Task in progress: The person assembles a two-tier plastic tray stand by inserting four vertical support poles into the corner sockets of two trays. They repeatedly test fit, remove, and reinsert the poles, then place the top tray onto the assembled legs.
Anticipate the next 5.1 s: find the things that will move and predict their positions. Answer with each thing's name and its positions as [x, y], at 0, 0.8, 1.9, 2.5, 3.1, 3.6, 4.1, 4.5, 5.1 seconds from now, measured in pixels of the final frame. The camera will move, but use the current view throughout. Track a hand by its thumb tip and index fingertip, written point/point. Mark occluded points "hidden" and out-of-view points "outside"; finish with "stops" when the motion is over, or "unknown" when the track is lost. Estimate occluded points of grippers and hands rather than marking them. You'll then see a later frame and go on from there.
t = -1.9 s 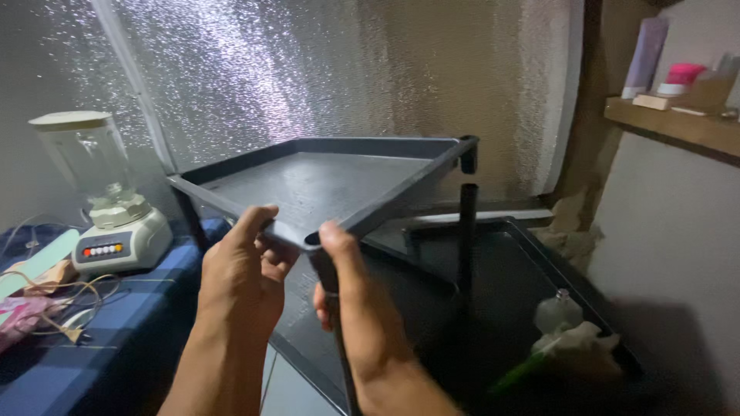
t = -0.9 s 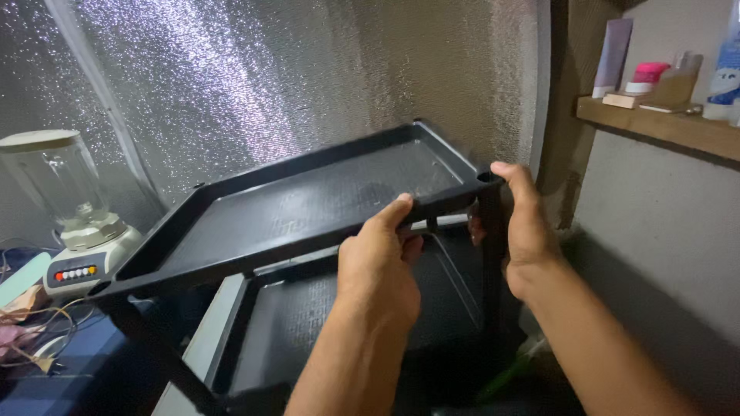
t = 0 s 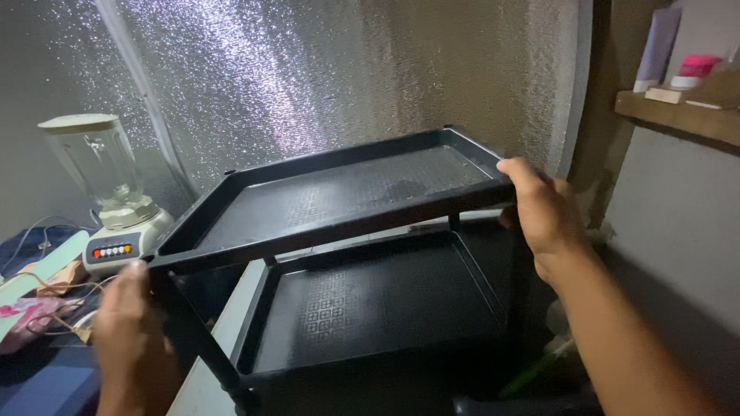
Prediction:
black plastic tray: [345, 194] [337, 183] [337, 178] [335, 166] [351, 146] [374, 162] [382, 172] [372, 175] [329, 238]
black support pole: [519, 272] [513, 271] [510, 265] [514, 262] [512, 260] stops
left hand: [131, 270]/[130, 267] [150, 288]/[156, 261] [162, 231]/[163, 241] [151, 214]/[162, 228] [161, 209]/[176, 222] [230, 272]/[222, 257] [230, 253]/[244, 261] [286, 269]/[294, 276] [352, 294]/[346, 299]
right hand: [505, 163]/[496, 185] [511, 163]/[494, 175] [512, 163]/[496, 169] [512, 154]/[502, 156] [541, 130]/[528, 141] [564, 132]/[551, 140] [594, 93]/[577, 117] [531, 166]/[516, 184] [517, 196]/[492, 226]

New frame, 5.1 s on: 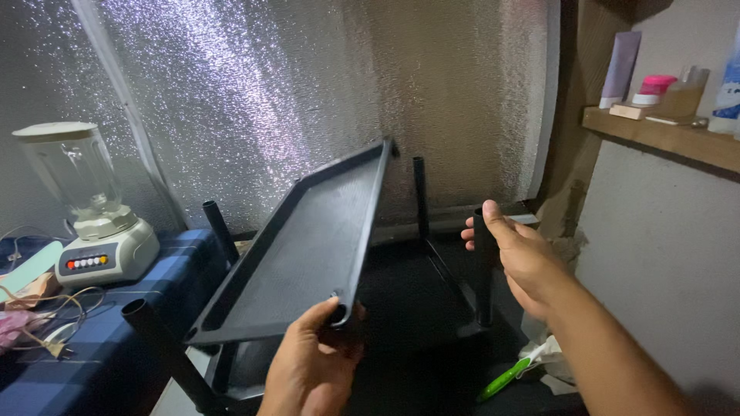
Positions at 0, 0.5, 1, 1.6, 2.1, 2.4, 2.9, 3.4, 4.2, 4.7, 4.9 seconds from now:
black plastic tray: [310, 248] [334, 282] [350, 300] stops
black tray with upright legs: [382, 306] [382, 306] [382, 306] [382, 306] [337, 322] [336, 323] [336, 327] [344, 317] [341, 314] [346, 322] [370, 318]
black support pole: [482, 266] [485, 266] [484, 266] [491, 260] [494, 264] [491, 266] [499, 267] [501, 267] [453, 282] [453, 295] [450, 291]
left hand: [332, 304]/[327, 309] [392, 321]/[393, 329] [335, 359]/[347, 385] [213, 379]/[197, 370] [207, 373]/[198, 376] [208, 376]/[199, 370] [212, 390]/[205, 384] [216, 394]/[198, 398] [249, 351]/[236, 348] [456, 297]/[457, 282] [456, 299]/[455, 285]
right hand: [491, 206]/[468, 235] [497, 209]/[468, 237] [493, 236]/[468, 264] [489, 276]/[478, 288] [494, 309]/[479, 310] [486, 322]/[479, 310] [488, 322]/[482, 314] [492, 324]/[487, 314] [453, 344]/[450, 339] [500, 345]/[478, 326] [475, 359]/[457, 329]

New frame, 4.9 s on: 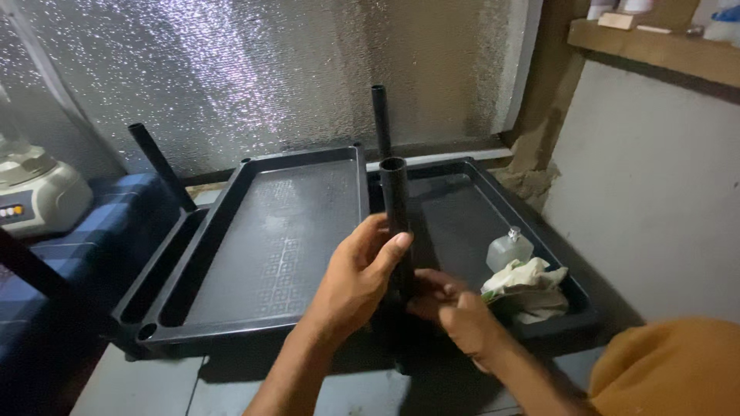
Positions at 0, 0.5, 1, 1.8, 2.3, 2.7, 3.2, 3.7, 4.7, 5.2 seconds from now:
black tray with upright legs: [275, 261] [268, 269] [269, 273] [269, 265] [263, 266] stops
left hand: [404, 237]/[406, 223] [405, 225]/[398, 208] [399, 191]/[408, 193] [400, 197]/[402, 191] [421, 205]/[406, 187] [415, 211]/[392, 190] [411, 242]/[403, 237] [408, 255]/[408, 247] [409, 255]/[413, 244] [409, 253]/[415, 243]
right hand: [427, 297]/[411, 268] [397, 312]/[394, 287] [405, 279]/[384, 269] [414, 279]/[392, 272] [411, 278]/[388, 276] [414, 277]/[393, 279] [420, 279]/[404, 290] [407, 300]/[394, 285] [412, 295]/[410, 269] [447, 240]/[429, 233]

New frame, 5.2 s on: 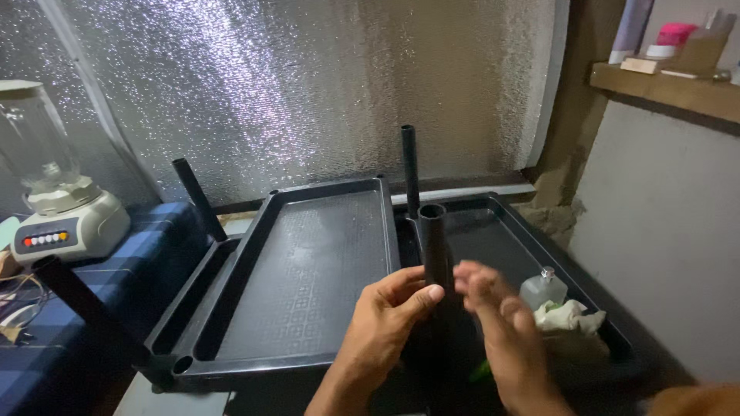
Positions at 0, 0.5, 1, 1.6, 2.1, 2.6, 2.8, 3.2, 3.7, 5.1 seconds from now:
left hand: [439, 290]/[444, 279] [441, 290]/[435, 270] [437, 360]/[404, 274] [430, 348]/[384, 272] stops
right hand: [477, 277]/[457, 269] [434, 239]/[432, 224] [425, 233]/[434, 222] [421, 233]/[423, 227] [426, 238]/[426, 227] [414, 252]/[419, 238] [419, 249]/[425, 242] [413, 258]/[420, 243] [422, 253]/[418, 244] [418, 265]/[425, 250]

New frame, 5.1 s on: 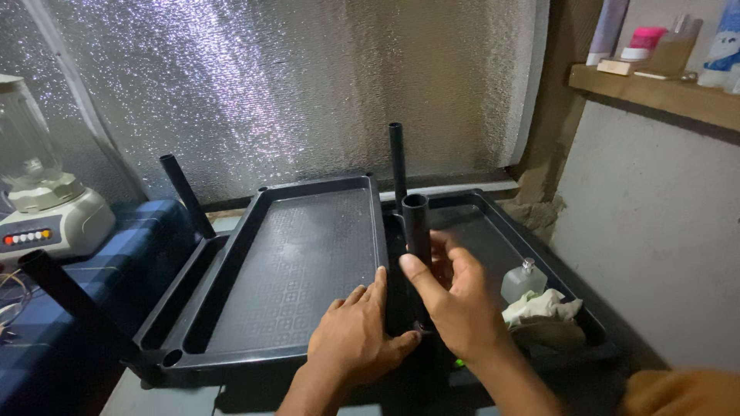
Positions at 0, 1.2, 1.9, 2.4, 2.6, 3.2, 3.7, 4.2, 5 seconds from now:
black support pole: [420, 261] [419, 254] [409, 258] [412, 257] [416, 255] [411, 257] [407, 252] [407, 254] [399, 255]
right hand: [404, 258]/[412, 244] [412, 258]/[413, 250] [401, 268]/[410, 249] [403, 271]/[413, 259] [406, 264]/[420, 250] [402, 271]/[418, 256] [403, 272]/[403, 245] [405, 281]/[416, 254] [401, 282]/[405, 255]

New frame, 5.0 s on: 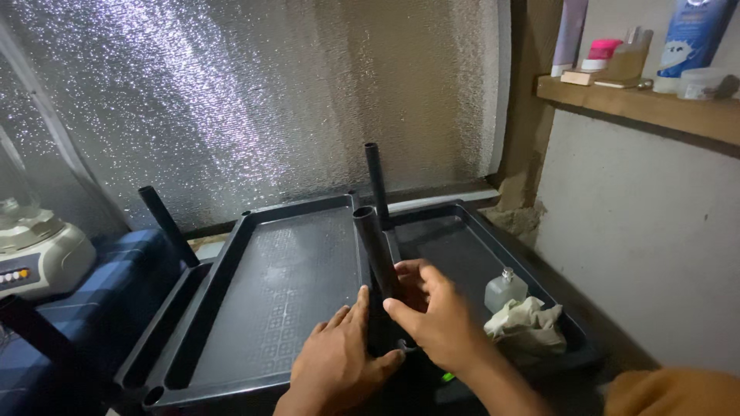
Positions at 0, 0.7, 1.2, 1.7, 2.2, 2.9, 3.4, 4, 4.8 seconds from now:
black support pole: [384, 272] [385, 276] [401, 264] [465, 248] [461, 293] [450, 299] [426, 305] stops
right hand: [387, 299]/[390, 271] [387, 319]/[392, 300] [395, 303]/[399, 290] [452, 267]/[459, 274] [457, 314]/[478, 293] [455, 330]/[483, 299] [448, 347]/[465, 302] [436, 341]/[439, 321] [461, 282]/[426, 315]

